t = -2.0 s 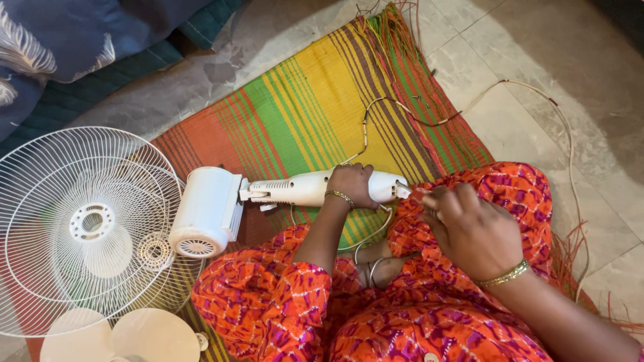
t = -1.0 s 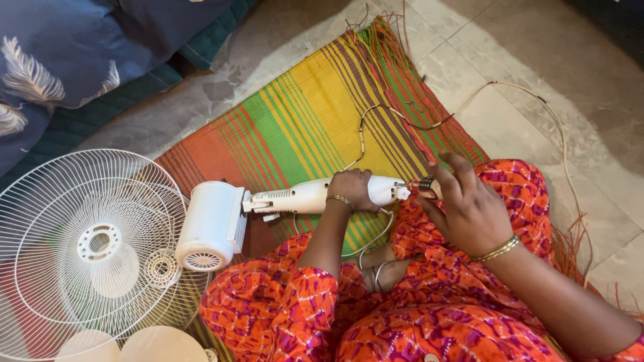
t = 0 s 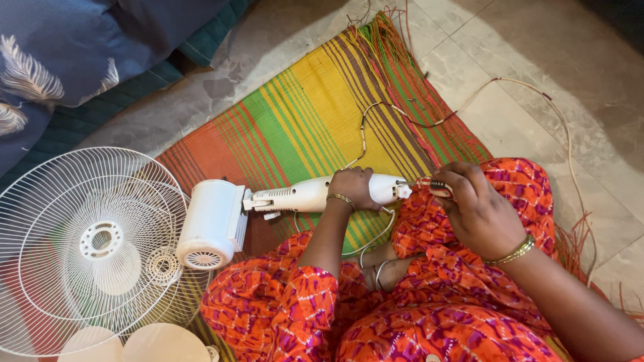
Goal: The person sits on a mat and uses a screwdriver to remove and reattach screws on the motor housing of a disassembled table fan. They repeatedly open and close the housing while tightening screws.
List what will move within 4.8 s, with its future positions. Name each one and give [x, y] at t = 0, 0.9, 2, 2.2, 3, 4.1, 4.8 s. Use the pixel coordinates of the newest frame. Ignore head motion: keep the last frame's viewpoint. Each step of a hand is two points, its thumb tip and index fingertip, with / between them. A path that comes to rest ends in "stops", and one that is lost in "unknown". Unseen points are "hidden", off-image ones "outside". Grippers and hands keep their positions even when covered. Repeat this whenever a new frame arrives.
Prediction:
red and white handled screwdriver: [427, 183] [438, 178] [430, 174] [420, 181] [428, 170] [438, 173] [442, 177]
right hand: [445, 201]/[441, 174] [434, 184]/[469, 169] [432, 186]/[454, 155] [432, 197]/[437, 170] [448, 177]/[434, 161] [435, 169]/[460, 168] [453, 169]/[468, 170]

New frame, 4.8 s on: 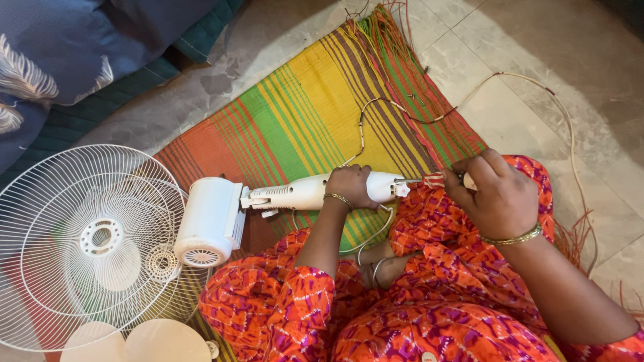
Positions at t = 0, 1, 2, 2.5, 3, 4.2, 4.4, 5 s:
red and white handled screwdriver: [435, 180] [427, 182] [418, 179] [427, 172] [412, 185] [428, 175] [425, 173] [425, 170]
right hand: [446, 172]/[460, 173] [427, 178]/[447, 177] [410, 188]/[438, 171] [421, 184]/[440, 161] [410, 196]/[418, 174] [432, 191]/[422, 152] [433, 186]/[446, 163] [429, 187]/[422, 142]

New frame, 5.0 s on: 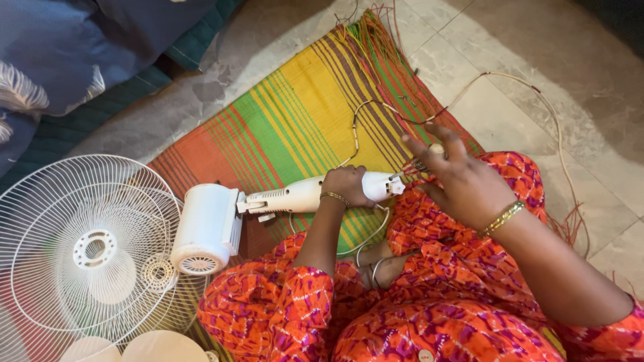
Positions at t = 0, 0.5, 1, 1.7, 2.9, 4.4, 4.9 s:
red and white handled screwdriver: [415, 165] [409, 174] [410, 168] [413, 177] [415, 164] [407, 194] [400, 189]
right hand: [419, 182]/[410, 138] [407, 185]/[400, 155] [411, 179]/[418, 154] [402, 194]/[420, 146] [413, 176]/[440, 140] [414, 212]/[412, 179] [418, 210]/[402, 186]

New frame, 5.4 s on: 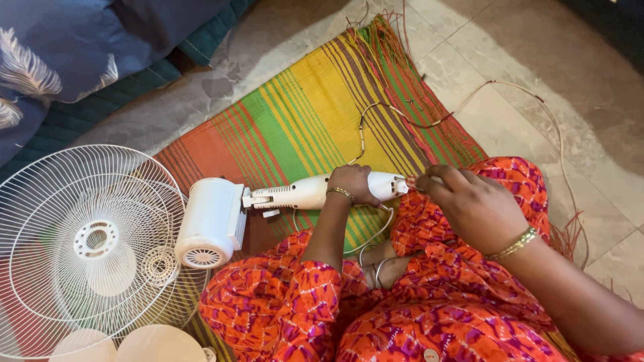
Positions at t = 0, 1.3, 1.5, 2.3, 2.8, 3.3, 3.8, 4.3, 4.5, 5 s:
red and white handled screwdriver: [415, 183] [424, 184] [419, 182] [420, 186] [420, 188] [417, 184] [420, 185] [424, 185] [417, 182] [433, 181]
right hand: [433, 198]/[424, 179] [422, 192]/[448, 180] [433, 205]/[424, 176] [424, 197]/[443, 187] [422, 208]/[442, 191] [420, 204]/[438, 188] [423, 206]/[447, 187] [427, 209]/[439, 171] [433, 209]/[420, 184] [433, 191]/[467, 179]

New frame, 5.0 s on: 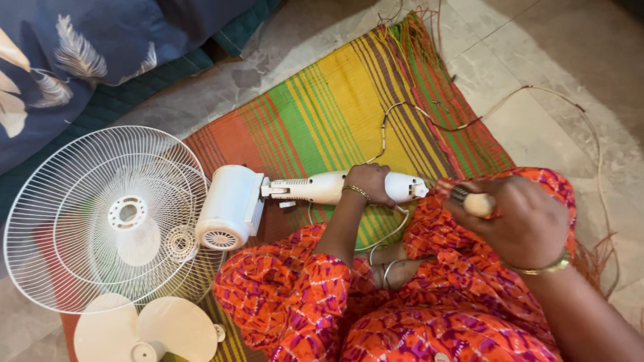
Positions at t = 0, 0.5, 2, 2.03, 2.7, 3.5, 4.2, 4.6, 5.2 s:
red and white handled screwdriver: [450, 190] [476, 146] [391, 155] [391, 156] [390, 162] stops
white fan motor and stand housing: [317, 188] [319, 188] [307, 193] [307, 193] [305, 194] [301, 195] [302, 196] [308, 197] [301, 197]
left hand: [396, 212]/[384, 178] [396, 209]/[389, 173] [326, 210]/[314, 176] [325, 210]/[313, 176] [325, 211]/[314, 177] [322, 208]/[320, 179] [312, 201]/[326, 180] [311, 203]/[324, 181] [373, 221]/[355, 175]
right hand: [449, 199]/[486, 190] [526, 137]/[530, 135] [415, 161]/[417, 147] [416, 159]/[418, 146] [447, 114]/[446, 113] [382, 215]/[378, 214] [376, 214]/[378, 212] [420, 158]/[426, 153] [420, 175]/[425, 154]

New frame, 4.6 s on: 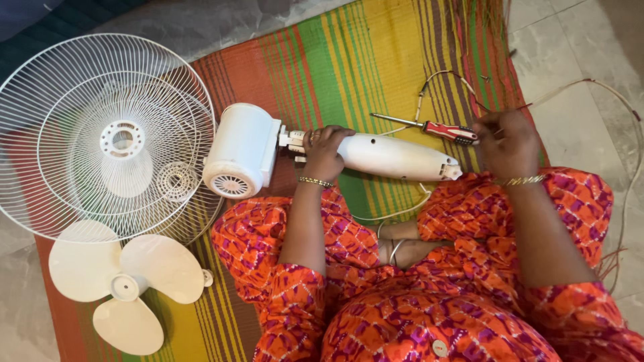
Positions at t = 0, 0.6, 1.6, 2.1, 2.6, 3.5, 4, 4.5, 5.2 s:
red and white handled screwdriver: [429, 128] [426, 128] [460, 114] [444, 208] [419, 203] [412, 201] [412, 202] [413, 208] [412, 209]
left hand: [333, 155]/[352, 133] [398, 188]/[394, 135] [385, 174]/[400, 137] [387, 168]/[399, 139] [386, 168]/[400, 139] [388, 172]/[401, 138] [394, 184]/[403, 147] [406, 196]/[425, 180] [410, 219]/[420, 195]
right hand: [473, 130]/[481, 126] [451, 146]/[463, 123] [474, 126]/[492, 112] [455, 220]/[464, 220] [428, 220]/[431, 216] [407, 219]/[436, 187] [397, 206]/[439, 202] [424, 230]/[424, 205] [403, 223]/[433, 203]

